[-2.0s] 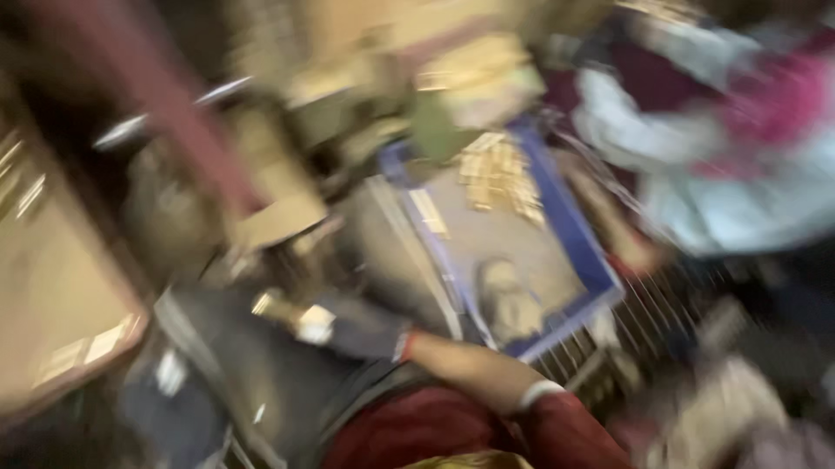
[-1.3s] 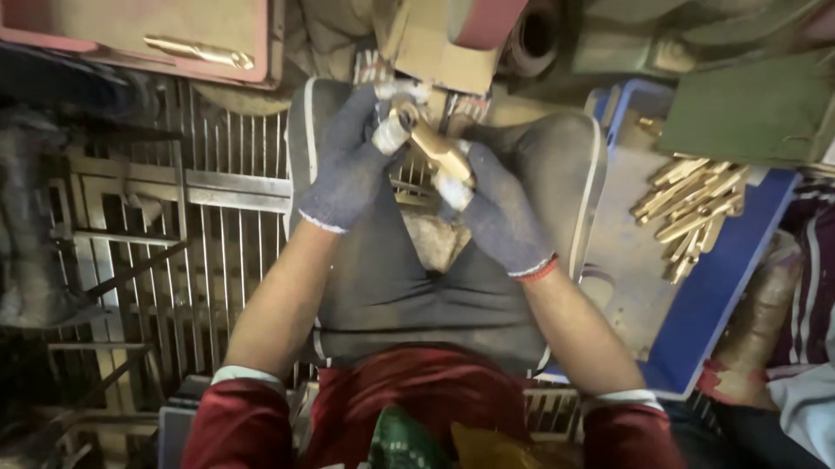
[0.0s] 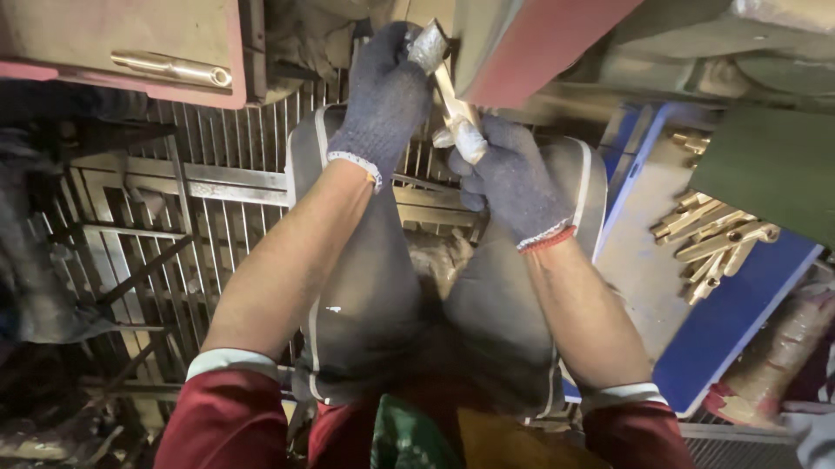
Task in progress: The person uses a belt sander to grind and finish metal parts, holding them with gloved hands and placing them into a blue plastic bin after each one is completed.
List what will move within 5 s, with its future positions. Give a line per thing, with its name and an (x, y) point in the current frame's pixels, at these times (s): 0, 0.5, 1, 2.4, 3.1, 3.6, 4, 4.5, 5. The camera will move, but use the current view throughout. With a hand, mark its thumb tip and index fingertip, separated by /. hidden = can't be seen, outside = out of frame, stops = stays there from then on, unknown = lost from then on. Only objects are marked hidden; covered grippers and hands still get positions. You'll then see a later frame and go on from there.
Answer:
brass handle piece: (449, 91) (455, 91) (460, 239) (489, 141) (473, 106) (473, 93) (488, 96) (503, 88) (509, 92)
left hand: (427, 52)/(436, 35) (436, 35)/(433, 25) (423, 193)/(437, 150) (431, 132)/(434, 124) (432, 84)/(446, 86) (424, 82)/(438, 84) (431, 84)/(442, 77) (443, 95)/(450, 76) (456, 82)/(460, 81)
right hand: (462, 127)/(445, 146) (465, 126)/(449, 141) (466, 286)/(466, 229) (508, 159)/(521, 128) (514, 95)/(517, 68) (509, 92)/(517, 73) (523, 89)/(526, 76) (536, 86)/(541, 69) (524, 123)/(533, 90)

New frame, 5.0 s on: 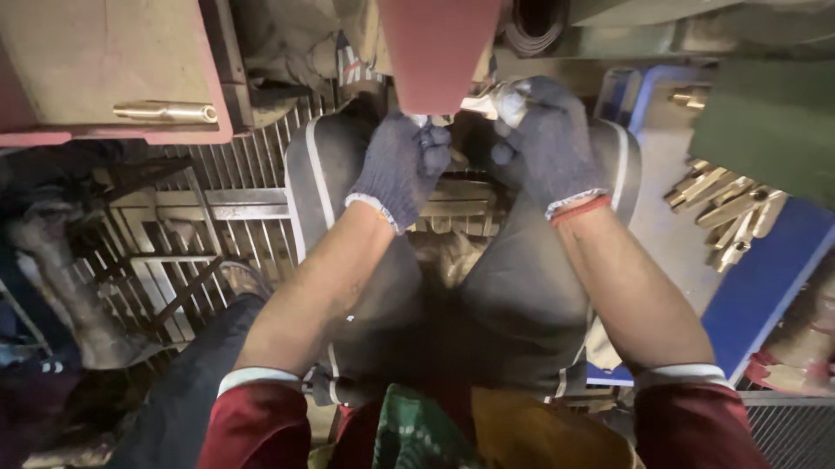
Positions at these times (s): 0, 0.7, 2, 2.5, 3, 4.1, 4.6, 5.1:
brass handle piece: (478, 104) (463, 113) (472, 106) (475, 315) (489, 333) (461, 109) (448, 117) (465, 228)
left hand: (427, 102)/(430, 100) (413, 104)/(417, 102) (403, 96)/(412, 93) (419, 291)/(452, 239) (422, 301)/(477, 265) (407, 114)/(424, 99) (403, 119)/(417, 122) (441, 235)/(459, 210)
right hand: (495, 132)/(499, 99) (482, 103)/(488, 87) (483, 86)/(481, 78) (454, 358)/(496, 311) (479, 380)/(460, 378) (471, 115)/(474, 98) (481, 120)/(485, 110) (451, 258)/(452, 216)

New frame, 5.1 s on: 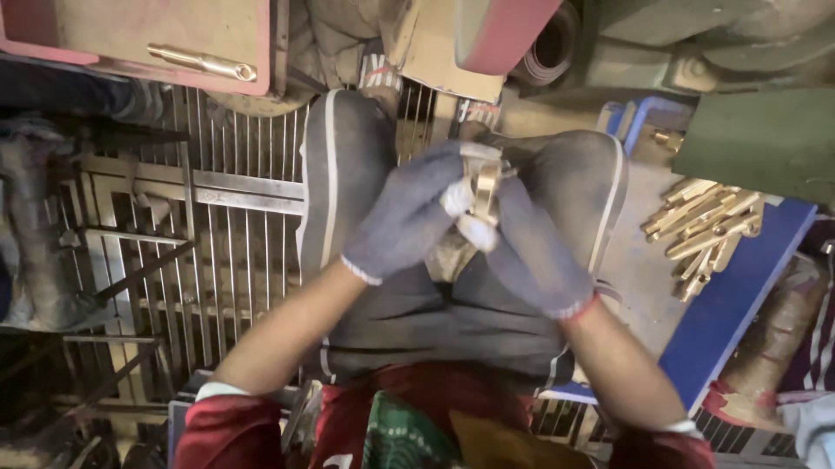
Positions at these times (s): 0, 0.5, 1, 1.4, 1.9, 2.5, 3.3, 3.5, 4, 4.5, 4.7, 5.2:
brass handle piece: (484, 193) (466, 118) (463, 137) (464, 172) (467, 112) (463, 129) outside outside outside hidden hidden hidden
brass handle piece: hidden hidden hidden hidden hidden hidden hidden hidden (597, 175) (597, 175) (597, 175) (613, 145)
left hand: (472, 182)/(490, 163) (458, 102)/(460, 105) (448, 98)/(465, 106) (469, 186)/(465, 164) (454, 108)/(459, 103) (442, 106)/(460, 116) outside outside (531, 219)/(546, 184) (581, 209)/(589, 199) (593, 238)/(602, 225) (605, 212)/(619, 196)
right hand: (470, 218)/(477, 176) (447, 144)/(442, 134) (449, 116)/(437, 121) (451, 207)/(469, 162) (444, 141)/(435, 124) (445, 131)/(438, 142) (473, 226)/(483, 194) (481, 215)/(490, 185) (514, 256)/(528, 216) (581, 237)/(590, 240) (568, 202)/(581, 208) (587, 171)/(591, 170)

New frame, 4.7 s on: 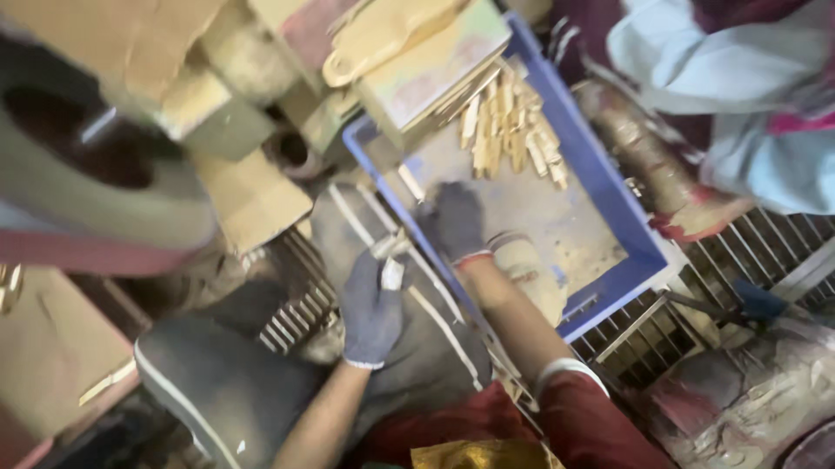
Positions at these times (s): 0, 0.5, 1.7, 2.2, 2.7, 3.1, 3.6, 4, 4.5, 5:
brass handle piece: (412, 184) (393, 160) (276, 356) (284, 355) (233, 318) (200, 289) (253, 272) (257, 276) (277, 260) (269, 282)
left hand: (392, 263)/(397, 243) (381, 240)/(382, 219) (247, 371)/(233, 350) (255, 364)/(241, 345) (236, 310)/(219, 285) (206, 275)/(181, 260) (229, 273)/(221, 261) (225, 291)/(222, 281) (236, 276)/(245, 270) (239, 279)/(248, 264)
right hand: (425, 210)/(440, 202) (412, 180)/(418, 174) (352, 305)/(339, 297) (342, 312)/(332, 303) (311, 297)/(290, 276) (273, 272)/(267, 264) (321, 229)/(305, 238) (317, 235)/(317, 235) (330, 222)/(330, 223) (325, 249)/(331, 249)

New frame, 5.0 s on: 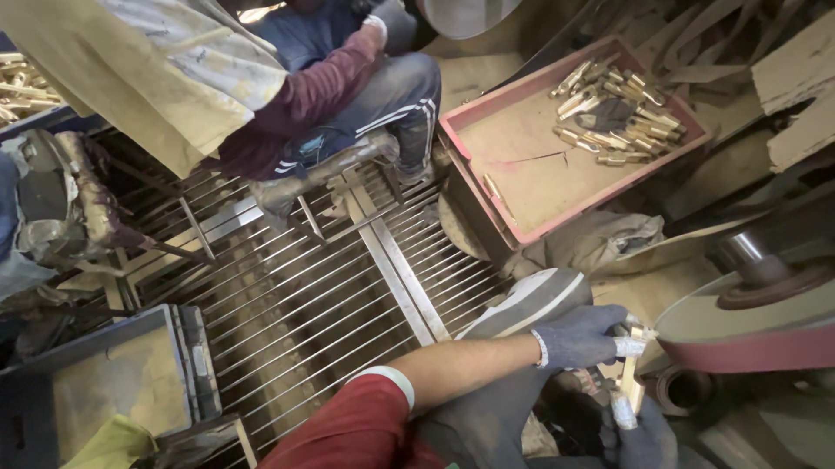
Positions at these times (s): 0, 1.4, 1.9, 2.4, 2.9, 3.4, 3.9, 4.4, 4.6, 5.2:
brass handle piece: (630, 370) (661, 385) (631, 395) (674, 385) (684, 377) (679, 372) (664, 373) (646, 445) outside outside
left hand: (644, 348)/(632, 337) (661, 356)/(676, 346) (638, 363)/(648, 350) (684, 355)/(694, 341) (698, 342)/(705, 338) (692, 337)/(697, 340) (678, 334)/(677, 335) (678, 404)/(678, 398) (689, 435)/(689, 433) (708, 451)/(695, 449)
right hand: (621, 400)/(609, 396) (645, 416)/(639, 398) (630, 420)/(642, 404) (655, 412)/(652, 406) (670, 407)/(660, 399) (672, 401)/(657, 398) (657, 405)/(635, 401) outside/(615, 461) outside outside

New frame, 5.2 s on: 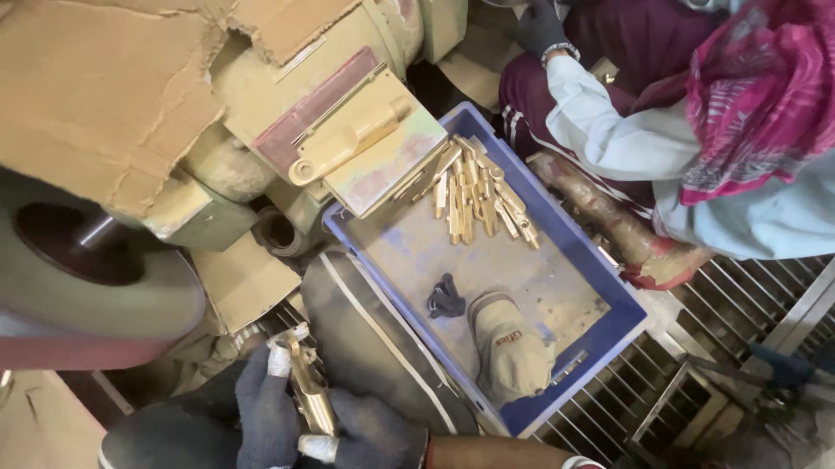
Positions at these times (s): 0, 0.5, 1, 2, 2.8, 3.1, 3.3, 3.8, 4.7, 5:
brass handle piece: (309, 388) (301, 388) (295, 389) outside (199, 410) (213, 397) (225, 390) (216, 389) (228, 460) (233, 405)
left hand: (280, 349)/(296, 335) (270, 342)/(294, 326) (249, 364)/(263, 337) outside (160, 424)/(152, 403) (174, 390)/(175, 374) (185, 383)/(188, 365) (180, 378)/(179, 365) outside (188, 453)/(202, 423)
right hand: (308, 443)/(296, 407) (315, 428)/(304, 407) (314, 427)/(309, 423) outside/(232, 442) (236, 422)/(242, 411) (233, 406)/(244, 417) (238, 404)/(256, 412) (232, 406)/(238, 411) (278, 442)/(278, 384) (244, 402)/(247, 360)

